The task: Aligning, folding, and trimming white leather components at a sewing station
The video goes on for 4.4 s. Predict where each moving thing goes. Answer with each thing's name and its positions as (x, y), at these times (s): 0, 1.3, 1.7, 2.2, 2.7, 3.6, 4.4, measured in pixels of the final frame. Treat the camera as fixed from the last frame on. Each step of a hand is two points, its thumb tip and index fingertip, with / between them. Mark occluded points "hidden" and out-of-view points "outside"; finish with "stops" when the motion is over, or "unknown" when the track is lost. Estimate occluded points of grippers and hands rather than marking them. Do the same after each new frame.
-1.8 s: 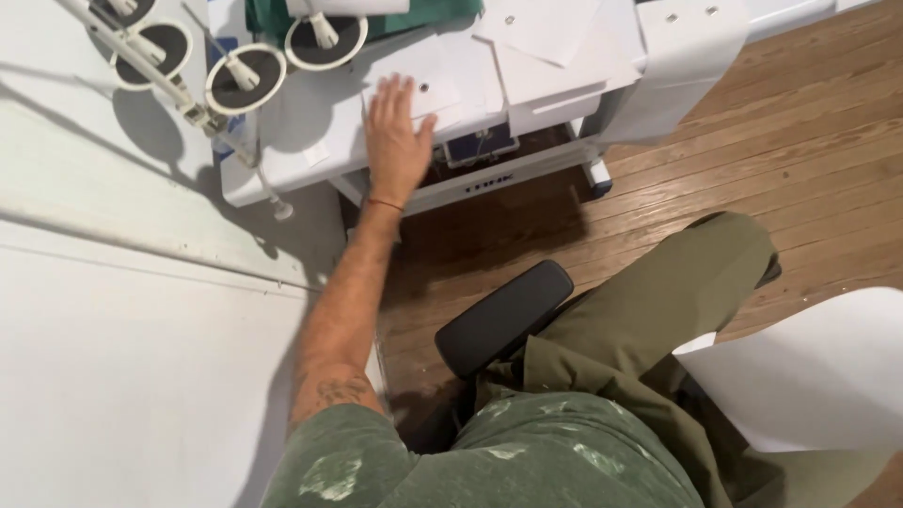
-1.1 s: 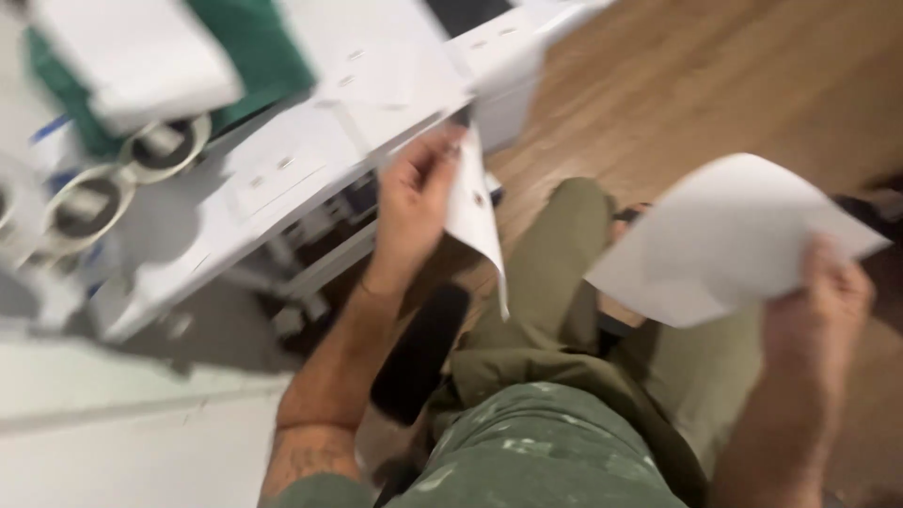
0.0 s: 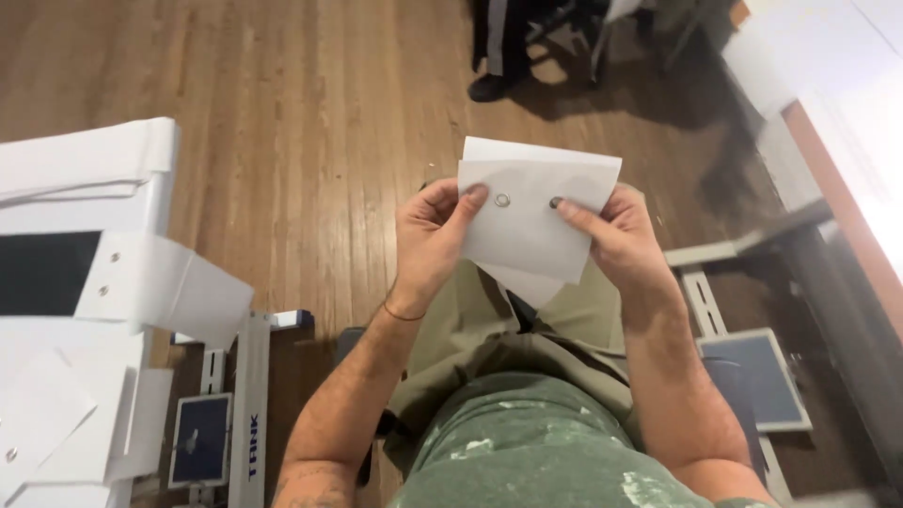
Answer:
small white leather piece with two eyelets: (531, 219) (685, 238) (781, 250) (763, 308) (839, 356) outside (873, 463)
long plain white leather strip: (536, 279) (622, 309) (655, 295) (655, 280) (763, 265) (815, 419) (829, 323)
left hand: (487, 192)/(485, 187) (612, 195)/(636, 209) (669, 252)/(677, 234) (768, 238)/(777, 240) (779, 244)/(753, 228) outside outside
right hand: (561, 199)/(558, 200) (816, 216)/(758, 227) outside/(882, 236) (836, 323)/(826, 301) outside outside outside

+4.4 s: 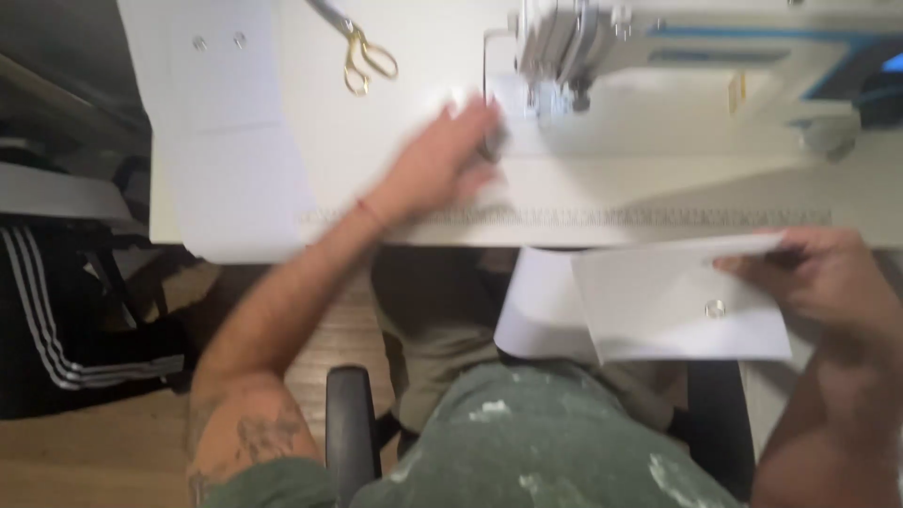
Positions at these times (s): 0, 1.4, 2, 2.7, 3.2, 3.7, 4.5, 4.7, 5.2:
small white leather piece with two eyelets: (680, 301) (555, 208) (537, 198) (504, 200) (501, 196) stops
long plain white leather strip: (557, 303) (453, 209) (440, 131) (454, 106) (463, 97) (464, 103) (464, 101) (464, 97) (468, 89)
left hand: (499, 171)/(499, 109) (503, 172)/(448, 148) (492, 177)/(486, 132) (481, 166)/(493, 126) (498, 141)/(495, 102) (495, 135)/(495, 92) (496, 137)/(494, 92) (496, 139)/(494, 93) (509, 120)/(500, 89)
right hand: (723, 269)/(727, 264) (594, 201)/(599, 194) (590, 203)/(618, 169) (561, 245)/(570, 225) (559, 239)/(569, 216) (559, 238)/(570, 203) (557, 237)/(569, 210) stops

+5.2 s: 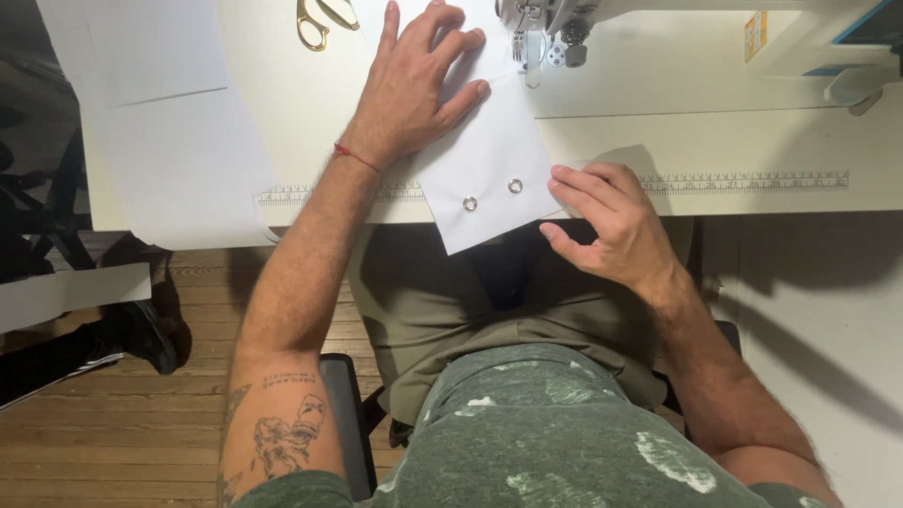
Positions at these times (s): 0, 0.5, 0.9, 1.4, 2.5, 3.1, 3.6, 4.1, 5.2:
small white leather piece with two eyelets: (480, 164) (468, 146) (460, 129) stops
long plain white leather strip: (437, 45) (457, 28) (458, 14) (453, 3) stops
left hand: (486, 82)/(475, 44) (492, 54)/(485, 17) (489, 41)/outside (491, 41)/outside (432, 197)/(399, 156) (414, 192)/(394, 161) (518, 127)/(500, 65) (529, 135)/(511, 69) (533, 143)/(508, 65)
right hand: (541, 219)/(552, 186) (518, 211)/(533, 174) (510, 199)/(523, 164) (511, 194)/(523, 163) (554, 179)/(555, 142) (520, 200)/(519, 155) (521, 202)/(518, 161) (705, 144)/(760, 97) (785, 139)/(824, 109)

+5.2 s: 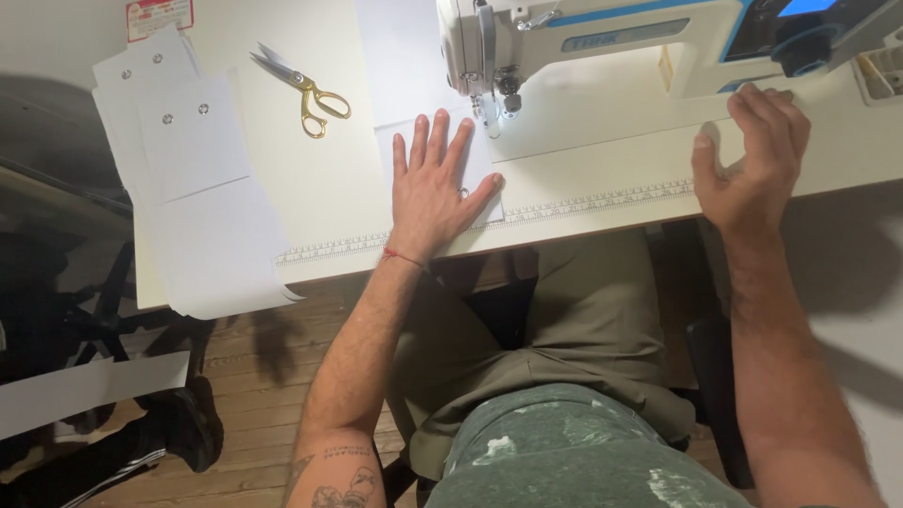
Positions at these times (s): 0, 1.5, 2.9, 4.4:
small white leather piece with two eyelets: (440, 175) (442, 165) (432, 151) (425, 124)
long plain white leather strip: (415, 85) (420, 88) (412, 76) (410, 64)
left hand: (499, 175)/(468, 119) (500, 168)/(467, 109) (481, 201)/(484, 191) (490, 203)/(488, 158)
right hand: (707, 134)/(729, 104) (717, 129)/(742, 97) (502, 232)/(498, 192) (492, 202)/(489, 167)

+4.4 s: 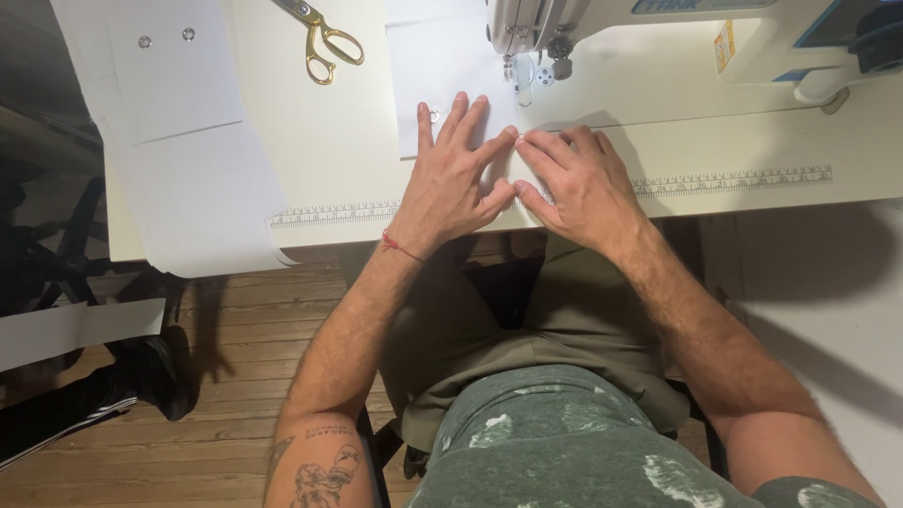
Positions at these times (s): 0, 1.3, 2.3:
small white leather piece with two eyelets: (451, 85) (445, 52) (444, 36)
left hand: (515, 183)/(517, 132) (484, 129)/(492, 115) (487, 139)/(479, 97)
right hand: (518, 183)/(519, 143) (517, 141)/(513, 98) (662, 133)/(678, 103)

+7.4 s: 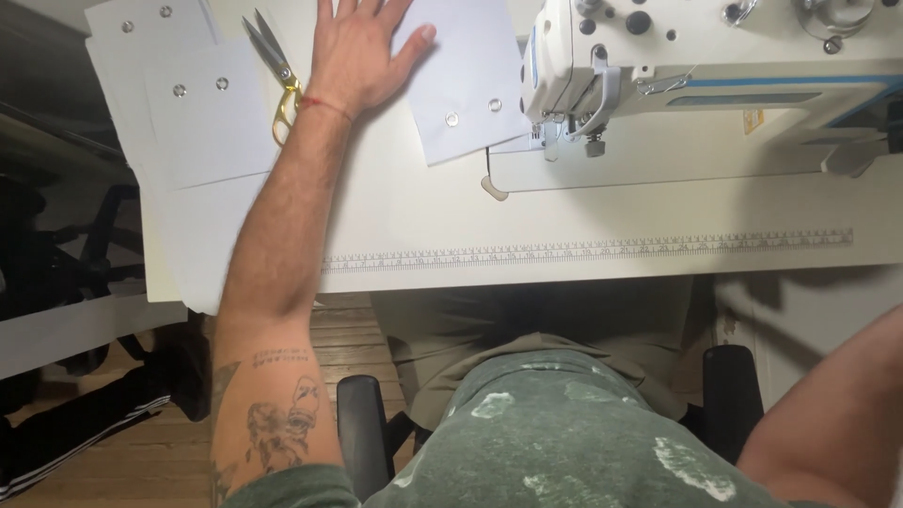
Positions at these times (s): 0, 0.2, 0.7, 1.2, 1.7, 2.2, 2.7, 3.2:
small white leather piece with two eyelets: (464, 89) (452, 110) (457, 139) (440, 151) (438, 147) (445, 153) (452, 160) (458, 157)
long plain white leather strip: (444, 11) (398, 26) (364, 101) (352, 113) (343, 109) (347, 113) (347, 119) (350, 140)
gold-handled scissors: (288, 82) (288, 82) (288, 82) (288, 123) (234, 135) (190, 161) (168, 172) (168, 172)
left hand: (430, 29)/outside (418, 70)/(373, 33) (396, 165)/(346, 115) (330, 159)/(296, 147) (197, 172)/(190, 156) (235, 187)/(170, 183) (254, 197)/(140, 184) (283, 190)/(200, 147)

